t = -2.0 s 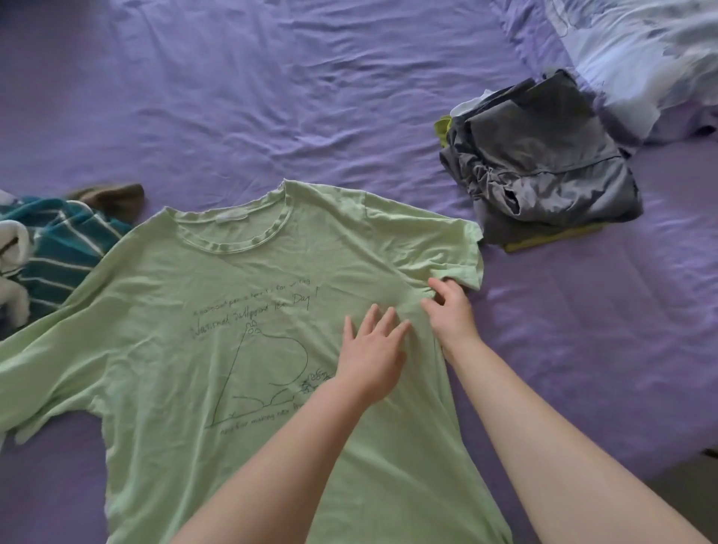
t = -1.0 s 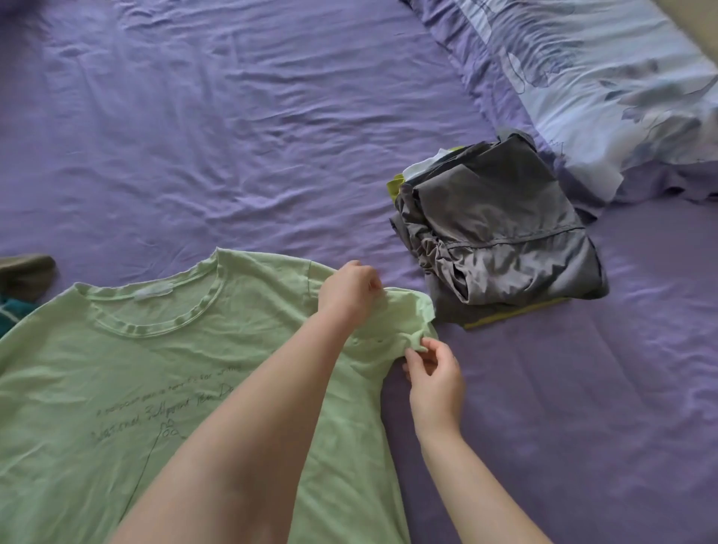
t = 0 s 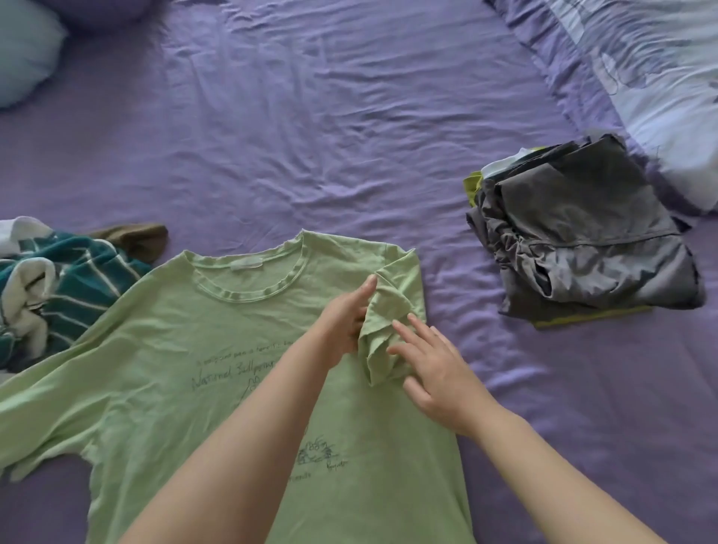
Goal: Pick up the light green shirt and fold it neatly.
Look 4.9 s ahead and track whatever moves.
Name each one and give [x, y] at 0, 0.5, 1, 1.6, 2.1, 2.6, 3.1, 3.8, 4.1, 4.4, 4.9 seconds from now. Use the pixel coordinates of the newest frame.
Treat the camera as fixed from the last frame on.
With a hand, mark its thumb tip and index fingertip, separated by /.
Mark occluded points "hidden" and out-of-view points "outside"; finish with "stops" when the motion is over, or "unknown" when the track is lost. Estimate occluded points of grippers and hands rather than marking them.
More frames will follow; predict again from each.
light green t-shirt: [275, 432] [270, 422] [269, 439] [272, 462] [201, 440] [189, 450] [119, 457] [272, 425] [275, 442] [288, 462] [288, 462]
left hand: [378, 277]/[389, 304] [380, 350]/[345, 295] [337, 377]/[312, 340] [246, 429]/[229, 390] outside outside outside [149, 397]/[138, 340] [152, 403]/[125, 329] [157, 478]/[171, 424] outside
right hand: [405, 374]/[386, 348] [395, 298]/[400, 296] [369, 322]/[369, 286] [314, 384]/[309, 336] [148, 438]/[148, 392] [85, 360]/[93, 329] [47, 318]/[94, 291] [165, 376]/[162, 333] [174, 413]/[175, 361] [222, 491]/[208, 442] outside

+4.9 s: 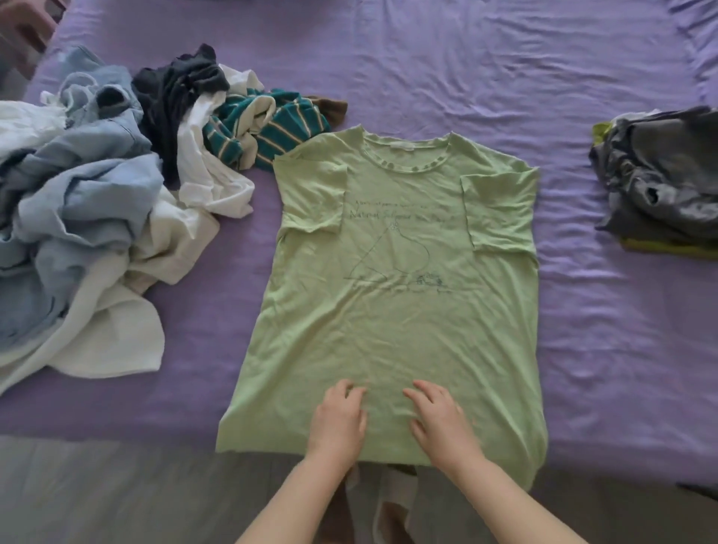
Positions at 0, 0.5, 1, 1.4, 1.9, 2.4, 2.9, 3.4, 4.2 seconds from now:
light green t-shirt: [398, 292] [398, 293] [399, 293] [401, 274] [399, 277] [400, 247] [400, 236] [398, 235] [389, 242]
left hand: [366, 403]/[365, 378] [362, 476]/[373, 447] [373, 414]/[367, 407] [378, 339]/[373, 328] [367, 306]/[370, 306] [350, 204]/[352, 200] [354, 125]/[352, 139] [379, 200]/[375, 195] [480, 178]/[485, 143]
right hand: [408, 413]/[400, 379] [402, 496]/[394, 454] [398, 421]/[405, 418] [416, 346]/[417, 335] [425, 310]/[424, 308] [441, 189]/[439, 186] [446, 134]/[445, 136] [436, 220]/[444, 199] [510, 174]/[528, 168]

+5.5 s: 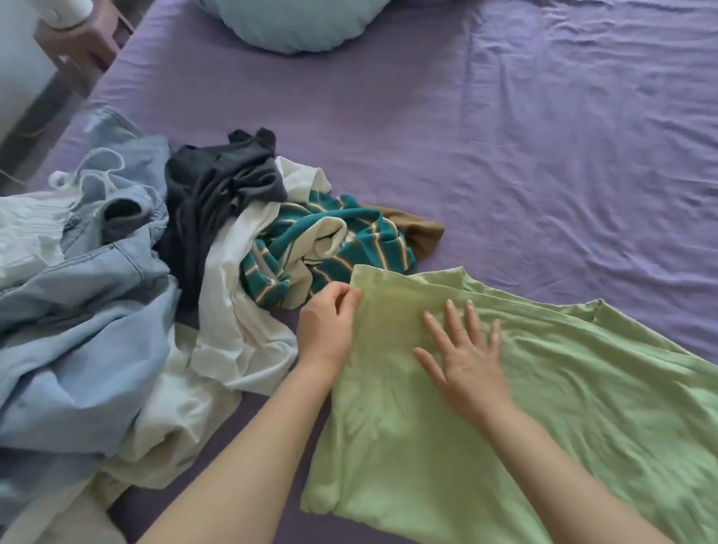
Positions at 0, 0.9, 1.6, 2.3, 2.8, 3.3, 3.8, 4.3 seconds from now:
light green t-shirt: [505, 415] [549, 442] [659, 498] [658, 476] [640, 466] [675, 505] outside outside
left hand: [356, 286]/[358, 294] [351, 315]/[395, 327] outside/[632, 510] outside [599, 530]/[576, 455] outside outside [570, 497]/[590, 506]
right hand: [417, 346]/[425, 306] [379, 322]/[387, 291] [651, 338]/[640, 324] outside [675, 536]/[702, 477] outside outside outside

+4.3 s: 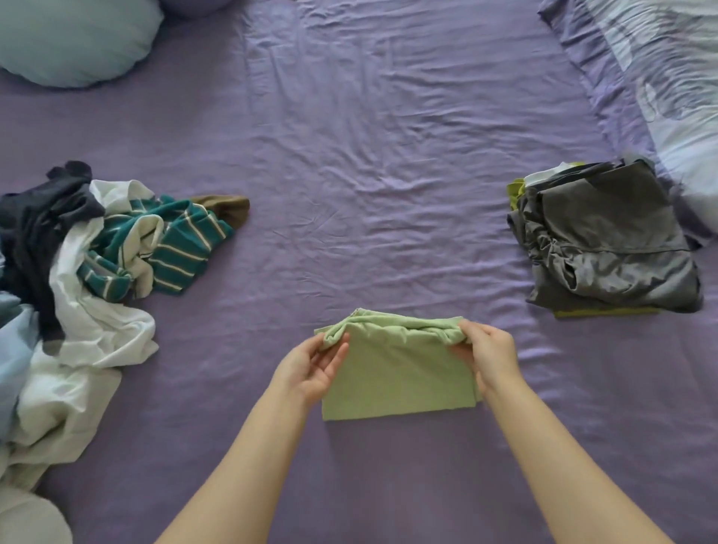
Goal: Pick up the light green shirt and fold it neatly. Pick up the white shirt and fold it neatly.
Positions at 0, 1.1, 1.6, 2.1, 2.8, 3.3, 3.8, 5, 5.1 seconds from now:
light green t-shirt: [398, 365] [433, 306] [607, 234] [585, 244] [617, 239] hidden hidden [565, 232] [565, 232]
white v-neck t-shirt: [84, 312] [84, 312] [84, 312] [84, 312] [84, 312] [84, 312] [81, 299] outside outside
left hand: [330, 336]/[339, 335] [367, 269]/[377, 284] [551, 184]/[561, 199] [568, 215]/[561, 177] [482, 264]/[463, 242] [262, 342]/[258, 335] [94, 339]/[101, 322] unknown
right hand: [456, 324]/[450, 330] [499, 270]/[512, 263] [706, 188]/outside [653, 229]/[674, 198] [551, 259]/[550, 225] [369, 360]/[351, 316] [154, 297]/[148, 284] unknown

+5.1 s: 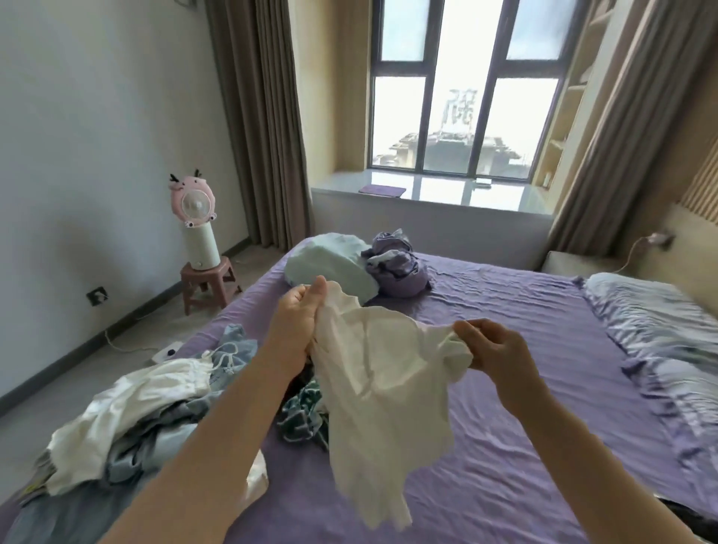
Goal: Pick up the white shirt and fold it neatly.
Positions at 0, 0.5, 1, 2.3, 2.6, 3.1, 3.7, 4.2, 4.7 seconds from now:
white v-neck t-shirt: [384, 398] [573, 541] [563, 521] [430, 506] [435, 479] [469, 520] outside outside outside
left hand: [322, 274]/[333, 298] [433, 294]/[458, 310] [648, 349]/[623, 306] [467, 456]/[463, 405] [404, 353]/[405, 355] [473, 330]/[479, 332] [468, 450]/[458, 425] [465, 423]/[465, 442] [494, 455]/[485, 443]
right hand: [457, 327]/[451, 332] [694, 351]/outside [717, 332]/[671, 330] [486, 345]/[481, 350] [559, 392]/[563, 379] [493, 459]/[510, 438] [576, 352]/[583, 360] [611, 441]/[585, 427] [536, 434]/[541, 445]

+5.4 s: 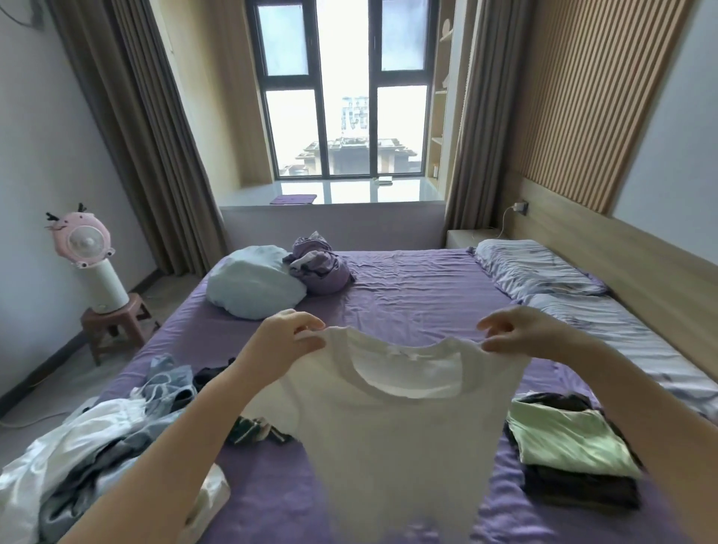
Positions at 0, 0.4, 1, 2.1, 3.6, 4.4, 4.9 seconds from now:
white v-neck t-shirt: [398, 443] [397, 400] [418, 436] [380, 524] [384, 470] [385, 489] [382, 487]
left hand: [323, 340]/[324, 330] [304, 290]/[308, 290] [309, 322]/[311, 329] [319, 444]/[319, 448] [424, 434]/[420, 413] [403, 451]/[401, 427] [332, 456]/[331, 425]
right hand: [480, 346]/[473, 330] [486, 295]/[486, 305] [510, 318]/[517, 339] [439, 447]/[437, 453] [457, 425]/[459, 426] [460, 455]/[464, 430] [359, 451]/[362, 430]

